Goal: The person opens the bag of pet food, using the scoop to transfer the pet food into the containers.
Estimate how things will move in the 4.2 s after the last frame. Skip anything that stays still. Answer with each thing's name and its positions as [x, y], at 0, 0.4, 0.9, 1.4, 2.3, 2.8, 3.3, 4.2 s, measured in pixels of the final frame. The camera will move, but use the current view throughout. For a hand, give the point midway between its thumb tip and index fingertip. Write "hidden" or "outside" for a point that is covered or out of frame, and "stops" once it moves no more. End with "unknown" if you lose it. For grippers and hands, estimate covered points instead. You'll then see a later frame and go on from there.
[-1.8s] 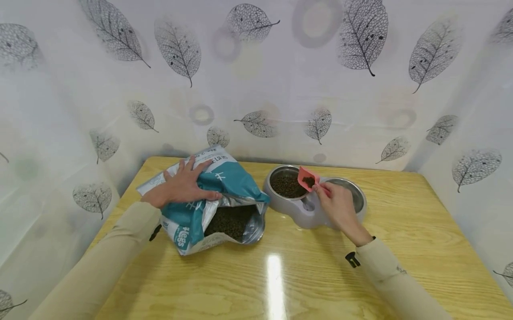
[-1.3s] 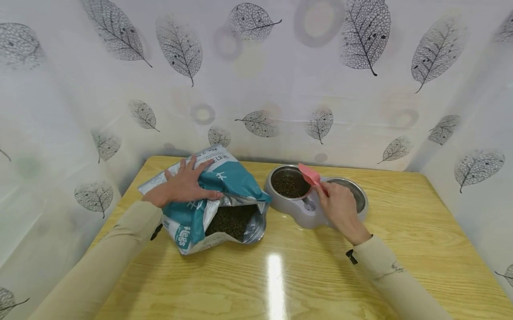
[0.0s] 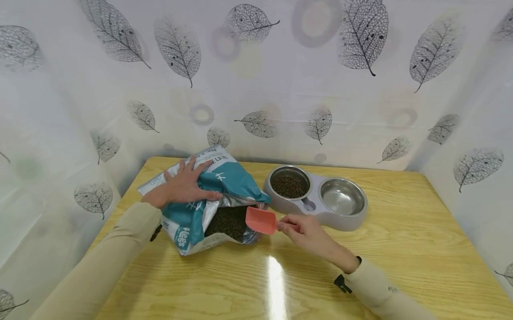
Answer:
pink plastic scoop: [262, 221] [248, 217] [247, 218] [249, 228] [251, 227] [254, 225] [268, 209] [312, 192]
right hand: [278, 229] [261, 226] [258, 233] [256, 234] [262, 232] [273, 231] [288, 220] [324, 204]

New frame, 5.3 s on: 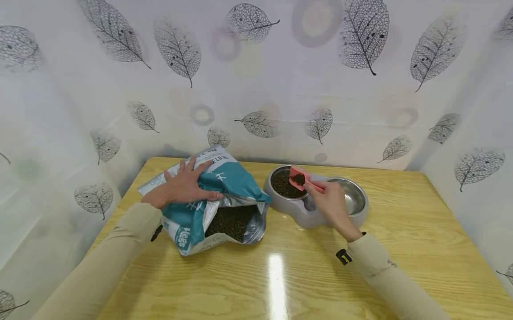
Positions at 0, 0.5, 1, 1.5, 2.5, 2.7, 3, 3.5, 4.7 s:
pink plastic scoop: [301, 180] [304, 177] [296, 183] [267, 223] [246, 230] [248, 230] [249, 229] [252, 220] [336, 197]
right hand: [306, 185] [309, 190] [307, 194] [286, 228] [256, 235] [259, 235] [265, 236] [272, 234] [346, 206]

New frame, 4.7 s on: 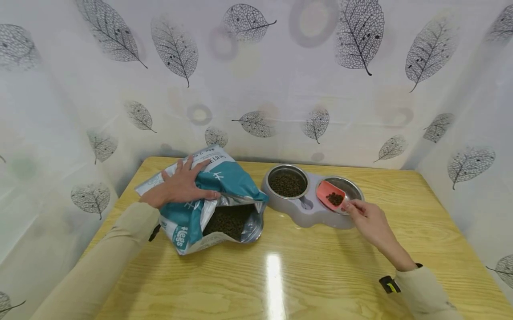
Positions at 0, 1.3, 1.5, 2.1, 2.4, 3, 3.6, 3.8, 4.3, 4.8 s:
pink plastic scoop: [333, 196] [352, 194] [343, 194] [304, 211] [280, 230] [253, 233] [241, 231] [241, 231] [247, 226] [250, 215]
right hand: [343, 205] [360, 207] [354, 206] [322, 226] [301, 241] [269, 242] [252, 239] [251, 239] [260, 236] [267, 229]

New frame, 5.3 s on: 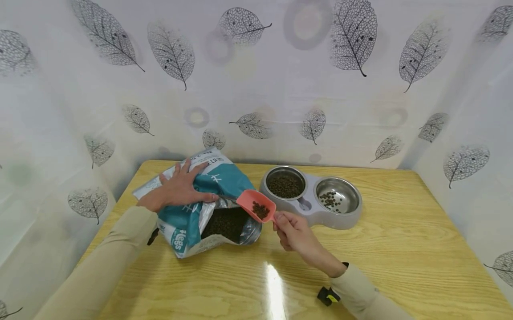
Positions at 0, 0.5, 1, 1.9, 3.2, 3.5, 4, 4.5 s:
pink plastic scoop: [258, 207] [295, 192] [338, 189] [351, 190] [251, 231] [246, 228] [242, 228] [247, 228]
right hand: [276, 222] [311, 209] [347, 202] [358, 205] [267, 240] [258, 235] [254, 236] [262, 236]

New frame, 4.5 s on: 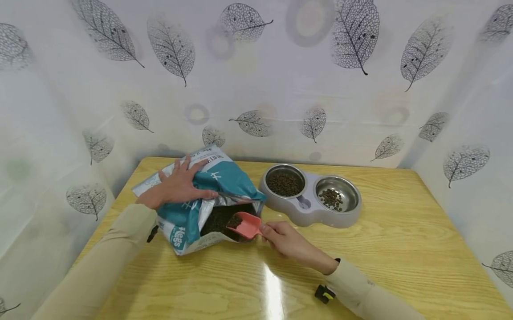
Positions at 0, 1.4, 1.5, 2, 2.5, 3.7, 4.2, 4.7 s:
pink plastic scoop: [246, 226] [302, 195] [309, 194] [337, 193] [350, 195] [308, 212] [268, 224] [253, 230]
right hand: [261, 234] [318, 213] [324, 211] [347, 206] [358, 209] [325, 225] [285, 238] [266, 240]

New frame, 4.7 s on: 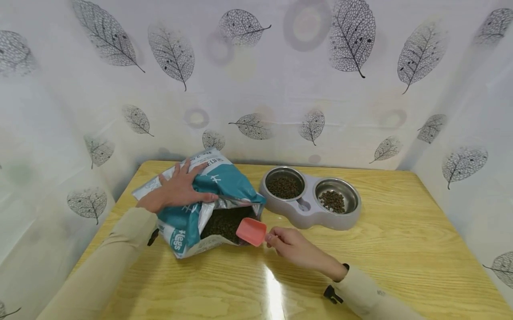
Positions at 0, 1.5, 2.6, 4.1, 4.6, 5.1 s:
pink plastic scoop: [252, 232] [239, 229] [255, 211] [339, 198] [347, 194] [327, 199]
right hand: [266, 242] [253, 237] [274, 225] [350, 210] [358, 210] [339, 212]

